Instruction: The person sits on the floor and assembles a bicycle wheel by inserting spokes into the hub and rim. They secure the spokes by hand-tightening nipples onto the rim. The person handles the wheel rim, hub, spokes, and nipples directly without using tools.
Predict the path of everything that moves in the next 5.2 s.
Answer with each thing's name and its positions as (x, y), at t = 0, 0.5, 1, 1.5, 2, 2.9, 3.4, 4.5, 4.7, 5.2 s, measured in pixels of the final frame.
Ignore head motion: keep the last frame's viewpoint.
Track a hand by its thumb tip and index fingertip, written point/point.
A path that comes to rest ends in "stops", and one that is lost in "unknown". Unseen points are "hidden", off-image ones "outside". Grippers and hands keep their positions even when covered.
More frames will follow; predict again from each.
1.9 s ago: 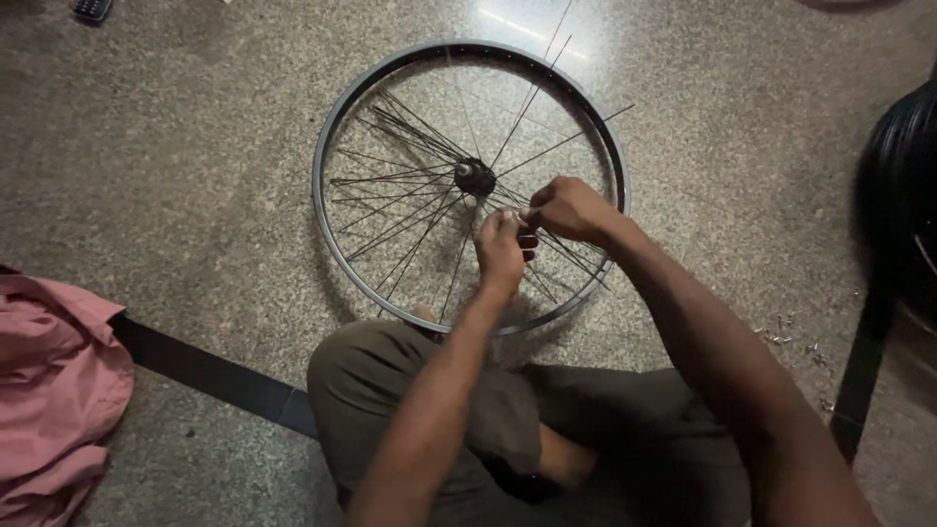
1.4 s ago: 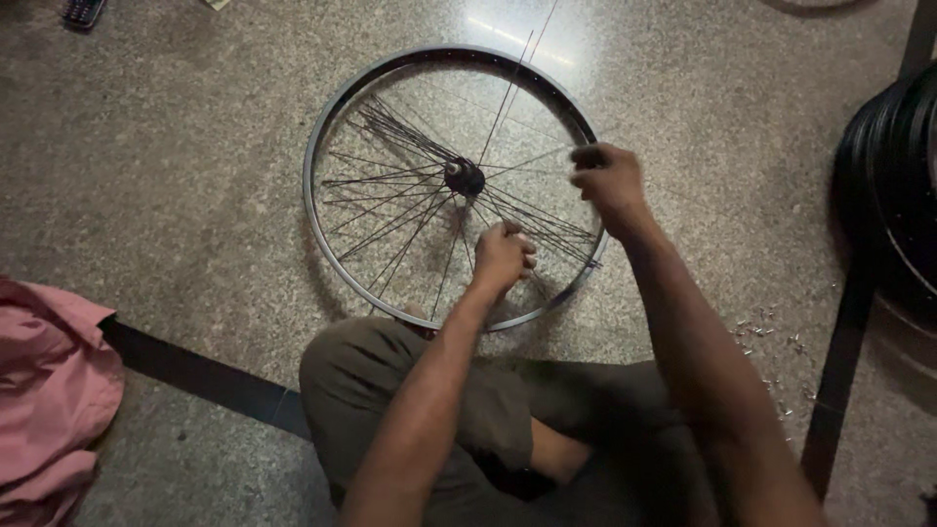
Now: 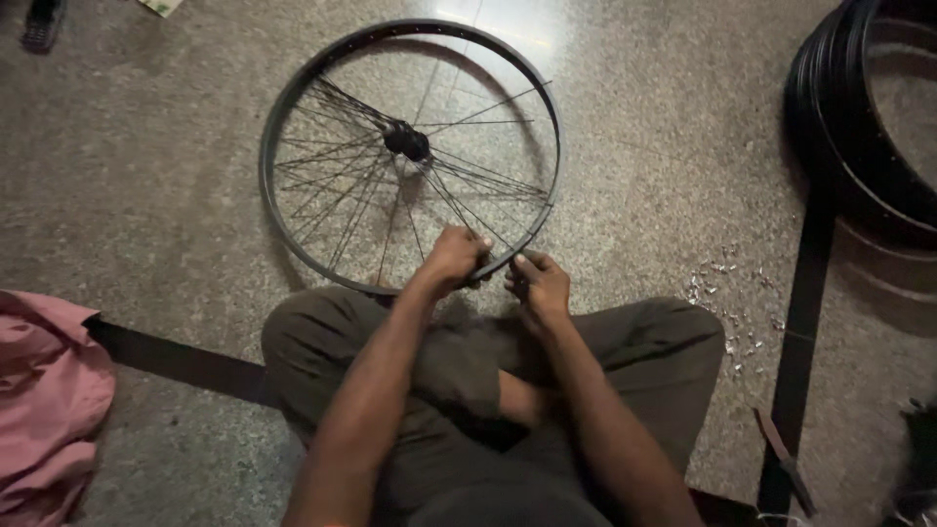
left hand: (494, 242)/(486, 260) (494, 245)/(486, 260) (493, 259)/(481, 271) (494, 252)/(483, 253) (485, 263)/(477, 272) (496, 238)/(481, 235) (497, 235)/(481, 233) (492, 237)/(480, 247) stops
right hand: (519, 257)/(518, 256) (522, 257)/(521, 256) (519, 261)/(519, 260) (522, 259)/(521, 258) (518, 266)/(519, 263) (500, 268)/(498, 265) (504, 267)/(503, 261) (503, 264)/(506, 256) (510, 256)/(496, 262) (503, 263)/(498, 257)

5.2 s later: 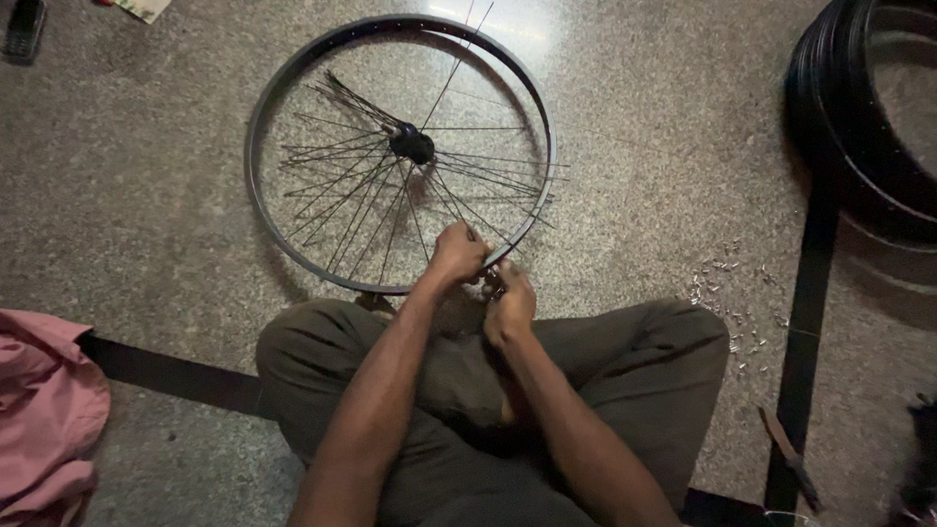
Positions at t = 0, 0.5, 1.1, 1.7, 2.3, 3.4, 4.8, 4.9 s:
black hub with spokes: (411, 145) (391, 144) (394, 145) (399, 148) (398, 141) (403, 143) (409, 147) (398, 145)
left hand: (488, 244)/(478, 248) (447, 247)/(429, 232) (482, 237)/(478, 238) (482, 249)/(480, 254) (484, 243)/(479, 243) (489, 249)/(481, 250) (440, 261)/(431, 261) (433, 236)/(416, 237)
right hand: (502, 269)/(498, 262) (523, 272)/(519, 266) (530, 265)/(531, 255) (519, 263)/(517, 261) (505, 269)/(503, 262) (504, 265)/(505, 256) (557, 262)/(560, 249) (568, 260)/(575, 244)

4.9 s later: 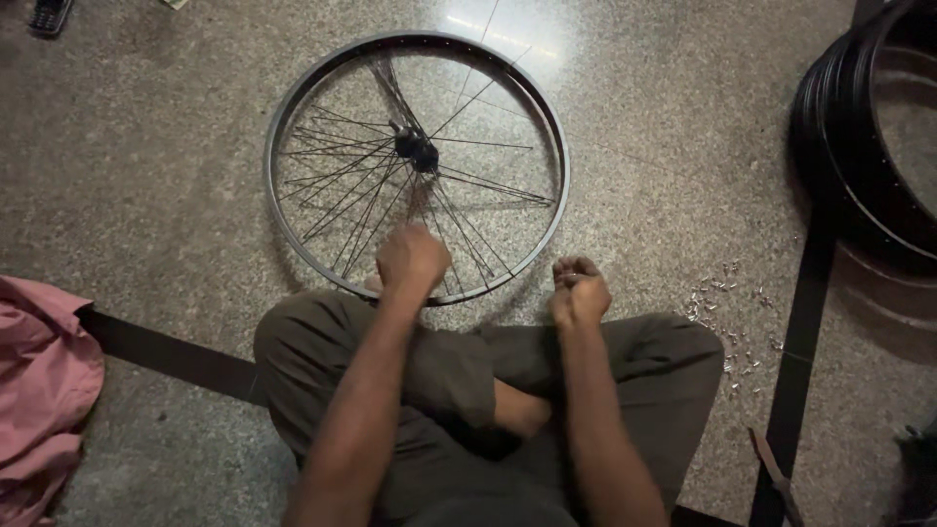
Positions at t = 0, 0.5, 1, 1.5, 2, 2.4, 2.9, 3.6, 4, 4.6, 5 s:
left hand: (440, 237)/(423, 238) (452, 144)/(440, 138) (428, 149)/(430, 142) (460, 171)/(467, 172) (492, 265)/(489, 271) (487, 246)/(481, 253) (494, 260)/(487, 267) (491, 245)/(482, 251) stops
right hand: (570, 271)/(578, 255) (574, 247)/(572, 237) (560, 240)/(563, 235) (541, 257)/(540, 251) (537, 260)/(537, 253) (537, 262)/(539, 256) (537, 262)/(538, 257) (503, 275)/(503, 269) (503, 276)/(502, 271) (507, 269)/(506, 260) (497, 270)/(504, 258)

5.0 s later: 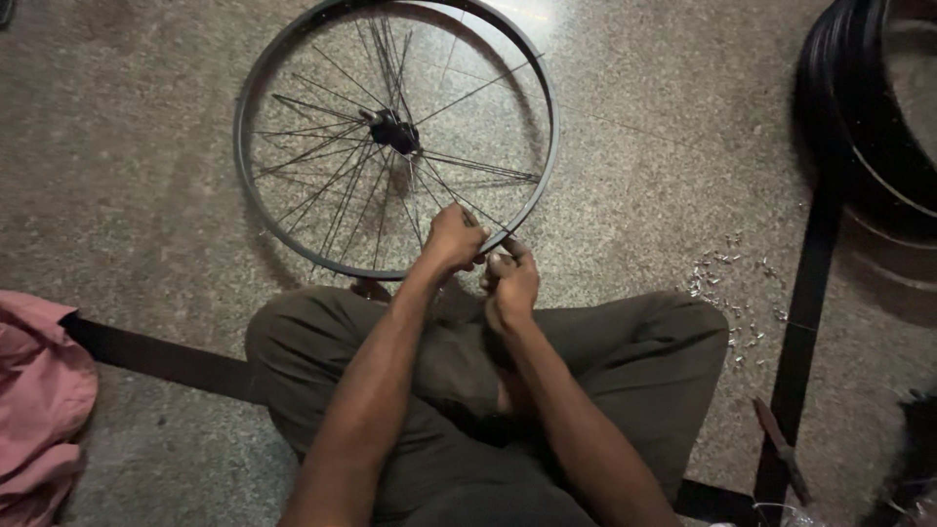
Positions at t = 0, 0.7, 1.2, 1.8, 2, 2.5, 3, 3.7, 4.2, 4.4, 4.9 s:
left hand: (488, 229)/(476, 234) (458, 231)/(451, 222) (465, 239)/(455, 233) (492, 239)/(486, 243) (487, 233)/(483, 222) (493, 227)/(482, 222) (494, 230)/(481, 226) (497, 231)/(485, 236) (496, 231)/(486, 236) (493, 234)/(469, 226) (499, 243)/(494, 257)
right hand: (494, 256)/(501, 243) (503, 248)/(497, 255) (534, 254)/(530, 245) (518, 262)/(519, 256) (509, 264)/(512, 256) (494, 258)/(498, 254) (497, 255)/(505, 252) (501, 260)/(503, 251) (503, 254)/(505, 251) (501, 256)/(503, 254) (506, 260)/(513, 253)

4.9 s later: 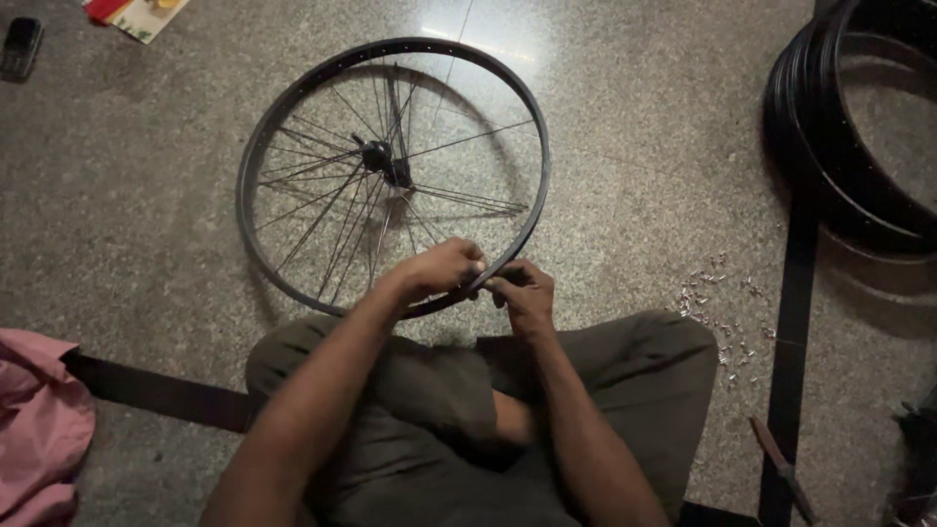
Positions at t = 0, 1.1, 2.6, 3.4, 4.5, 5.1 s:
left hand: (484, 264)/(480, 278) (491, 260)/(480, 273) (487, 256)/(482, 267) (446, 310)/(441, 307) (439, 209)/(429, 209) (467, 248)/(468, 251)
right hand: (491, 281)/(497, 274) (491, 284)/(493, 277) (493, 279)/(496, 273) (511, 256)/(521, 248) (431, 141)/(430, 142) (567, 274)/(564, 261)

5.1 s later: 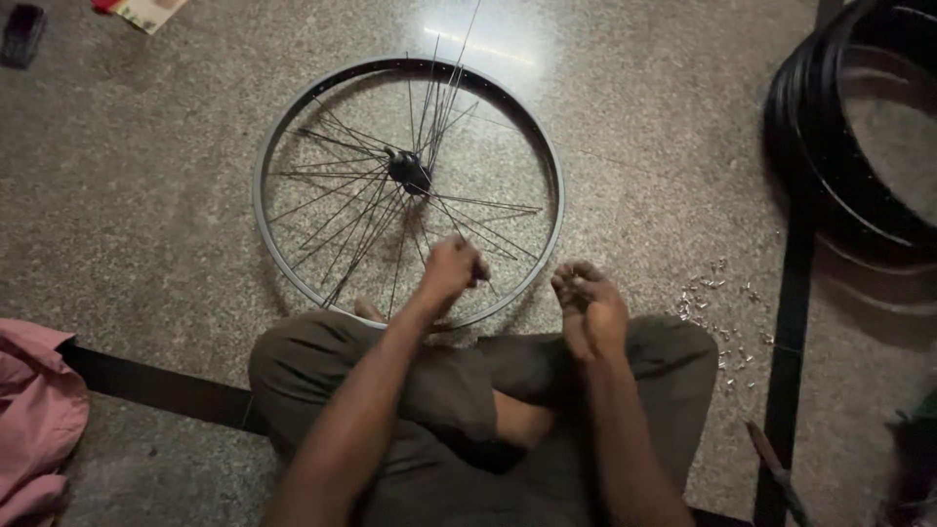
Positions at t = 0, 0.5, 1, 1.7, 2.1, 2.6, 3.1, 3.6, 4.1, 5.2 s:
black and silver wheel rim: (408, 193) (434, 175) (431, 166) (428, 172) (428, 170) (428, 168) (426, 168) (425, 168) (430, 172) (428, 177)
left hand: (479, 250)/(479, 253) (504, 276)/(498, 286) (507, 248)/(497, 253) (511, 248)/(501, 252) (510, 245)/(499, 241) (509, 242)/(498, 239) (510, 240)/(497, 238) (512, 243)/(497, 244) (511, 248)/(500, 249) (515, 266)/(503, 275)
right hand: (580, 279)/(576, 266) (554, 278)/(551, 266) (522, 286)/(523, 277) (543, 281)/(546, 270) (528, 278)/(540, 271) (522, 278)/(532, 273) (520, 279)/(526, 277) (517, 280)/(523, 273) (522, 281)/(531, 275) (519, 283)/(523, 277)

